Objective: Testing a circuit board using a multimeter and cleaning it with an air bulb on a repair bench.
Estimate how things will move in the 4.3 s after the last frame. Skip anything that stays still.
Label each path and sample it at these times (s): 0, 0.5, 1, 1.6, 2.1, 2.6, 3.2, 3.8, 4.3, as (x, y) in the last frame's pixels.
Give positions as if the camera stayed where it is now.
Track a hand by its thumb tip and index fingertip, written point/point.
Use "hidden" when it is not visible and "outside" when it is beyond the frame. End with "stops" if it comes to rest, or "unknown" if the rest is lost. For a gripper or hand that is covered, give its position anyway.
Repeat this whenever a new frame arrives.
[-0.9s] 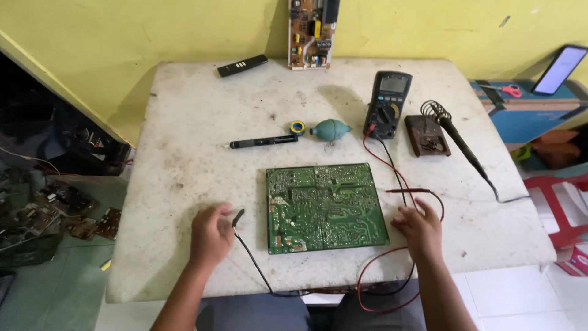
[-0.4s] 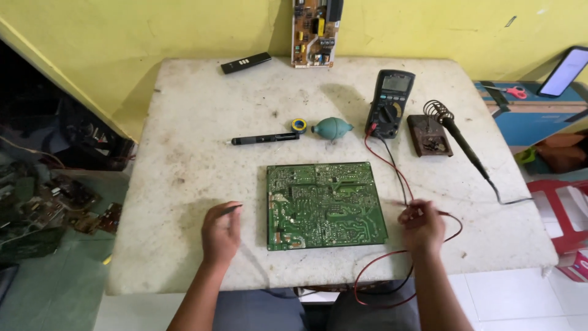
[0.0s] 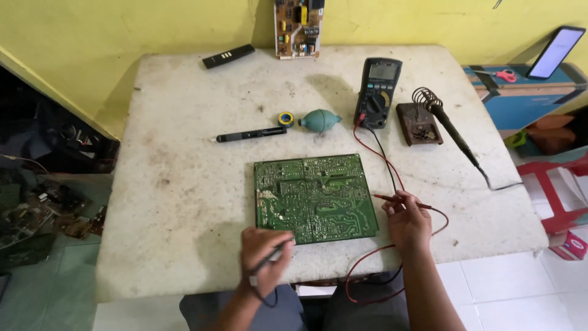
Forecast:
black multimeter probe: (272, 255) (325, 238) (321, 234) stops
red multimeter probe: (399, 201) (384, 214) (378, 216) stops
left hand: (290, 240)/(290, 237) (339, 230)/(337, 228) stops
right hand: (411, 197)/(400, 194) (387, 215)/(393, 214) (380, 218)/(389, 220) stops

